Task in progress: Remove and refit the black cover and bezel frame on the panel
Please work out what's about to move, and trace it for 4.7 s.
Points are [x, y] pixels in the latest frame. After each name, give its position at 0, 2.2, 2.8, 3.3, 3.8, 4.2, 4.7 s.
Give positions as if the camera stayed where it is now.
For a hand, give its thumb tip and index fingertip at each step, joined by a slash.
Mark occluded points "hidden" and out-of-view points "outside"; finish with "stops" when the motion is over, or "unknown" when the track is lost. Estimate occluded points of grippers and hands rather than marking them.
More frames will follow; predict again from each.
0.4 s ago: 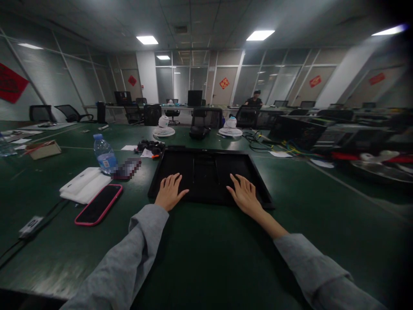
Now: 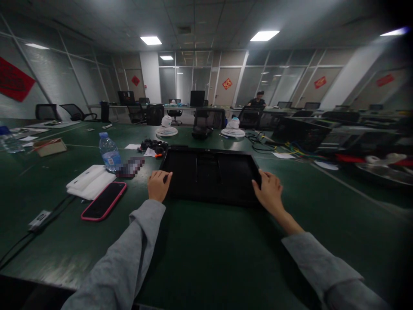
black panel cover: [210, 176] hidden [342, 186] stops
black rectangular bezel frame: hidden hidden hidden [240, 159] [213, 177] [211, 182] [209, 182]
left hand: [171, 174]/[170, 175] [165, 178]/[166, 175] [164, 177]/[165, 174] [164, 172]/[159, 164] [162, 178]/[161, 177] [162, 181]/[161, 178] [147, 175]/[141, 171]

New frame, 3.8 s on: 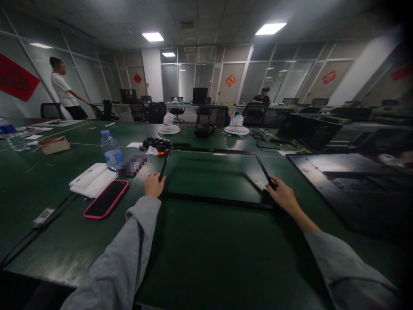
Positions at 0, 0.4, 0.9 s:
left hand: [164, 176]/[163, 175] [164, 179]/[163, 177] [148, 173]/[142, 169]

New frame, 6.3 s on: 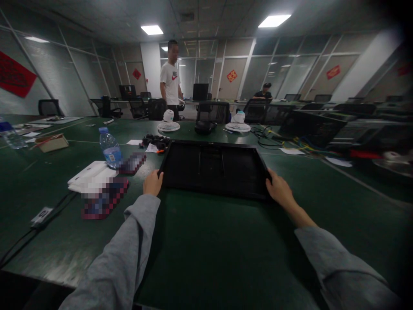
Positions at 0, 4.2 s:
black panel cover: [214, 169] [359, 181]
black rectangular bezel frame: [214, 168] [264, 147]
right hand: [266, 179]/[267, 169] [304, 173]/[332, 160]

